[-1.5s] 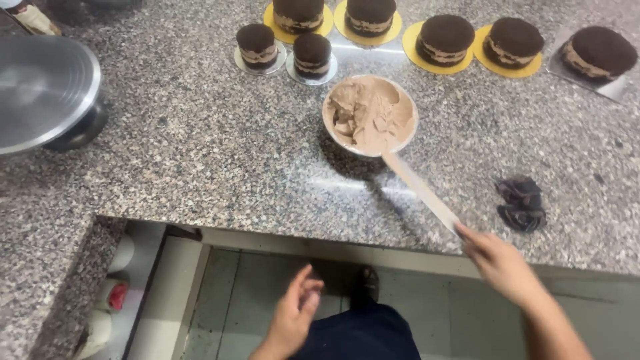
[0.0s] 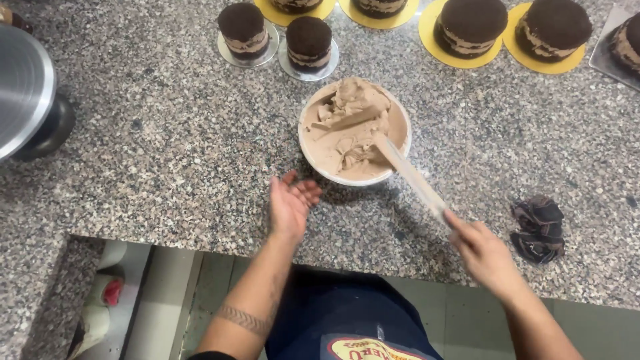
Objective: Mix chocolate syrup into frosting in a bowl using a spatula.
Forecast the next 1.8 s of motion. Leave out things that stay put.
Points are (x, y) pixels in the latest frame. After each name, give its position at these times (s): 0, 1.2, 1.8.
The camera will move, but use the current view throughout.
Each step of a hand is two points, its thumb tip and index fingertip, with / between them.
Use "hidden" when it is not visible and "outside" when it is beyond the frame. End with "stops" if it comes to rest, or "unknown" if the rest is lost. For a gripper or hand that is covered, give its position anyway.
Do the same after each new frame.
long metal icing spatula with black handle: (424, 192) (469, 200) (491, 218)
dark crumpled cloth: (537, 229) (448, 234) (436, 233)
left hand: (267, 177)/(295, 171) (425, 270)/(412, 271) (433, 262)/(416, 249)
right hand: (460, 244)/(453, 219) (456, 227)/(452, 211) (473, 237)/(459, 220)

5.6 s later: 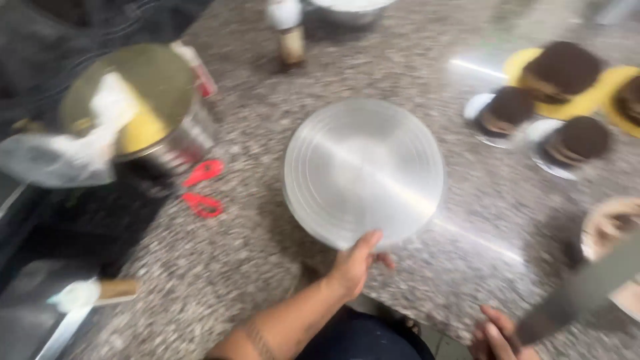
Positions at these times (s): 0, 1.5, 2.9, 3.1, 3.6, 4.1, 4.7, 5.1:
long metal icing spatula with black handle: (570, 300) outside outside outside outside (612, 289) (447, 272) (391, 296)
round metal cake turntable: (364, 174) (514, 215) stops
left hand: (377, 231)/(385, 224) (443, 173)/(450, 178) (416, 209)/(439, 218) outside/(513, 356) (511, 352)/(502, 342) outside outside outside
right hand: (499, 336)/(497, 315) outside outside outside outside (620, 336)/(632, 303) outside outside

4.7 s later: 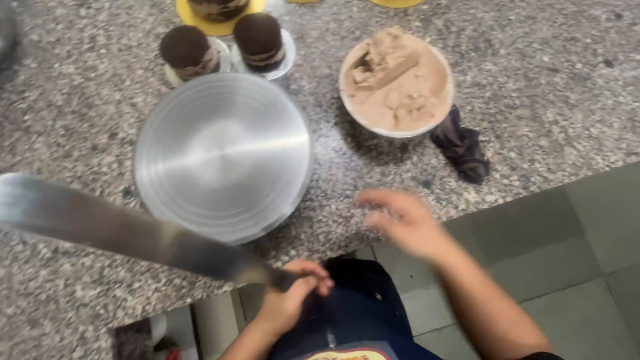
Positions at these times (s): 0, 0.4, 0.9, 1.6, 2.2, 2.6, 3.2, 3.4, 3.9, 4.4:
long metal icing spatula with black handle: (185, 250) (187, 296) (150, 348) outside outside outside outside outside outside outside
dark crumpled cloth: (461, 146) (403, 177) (405, 158) (133, 196) outside outside (17, 259) stops
left hand: (314, 281)/(323, 278) (306, 291)/(314, 284) (264, 334)/(269, 325) outside outside outside outside outside outside outside
right hand: (372, 217)/(366, 197) (423, 185)/(427, 167) (412, 180)/(399, 163) (126, 224)/(109, 214) outside outside outside (12, 354)/outside outside outside

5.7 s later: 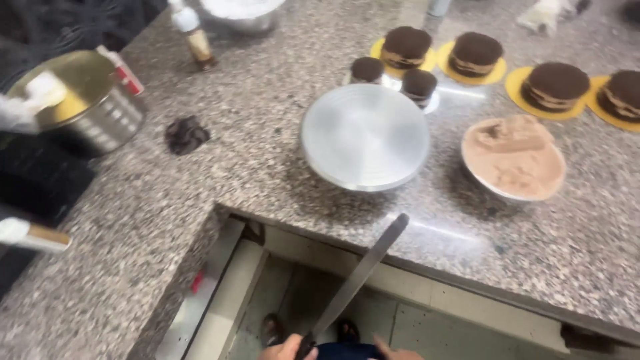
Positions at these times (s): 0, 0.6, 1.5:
long metal icing spatula with black handle: (348, 287) (539, 283) outside
bowl of chocolate frosting: (513, 159) (513, 159) (607, 179)
left hand: (312, 355)/(306, 339) (395, 259)/(395, 253) (521, 166)/(533, 185)
right hand: (380, 357)/(367, 331) (469, 287)/(460, 274) (615, 331)/(602, 317)

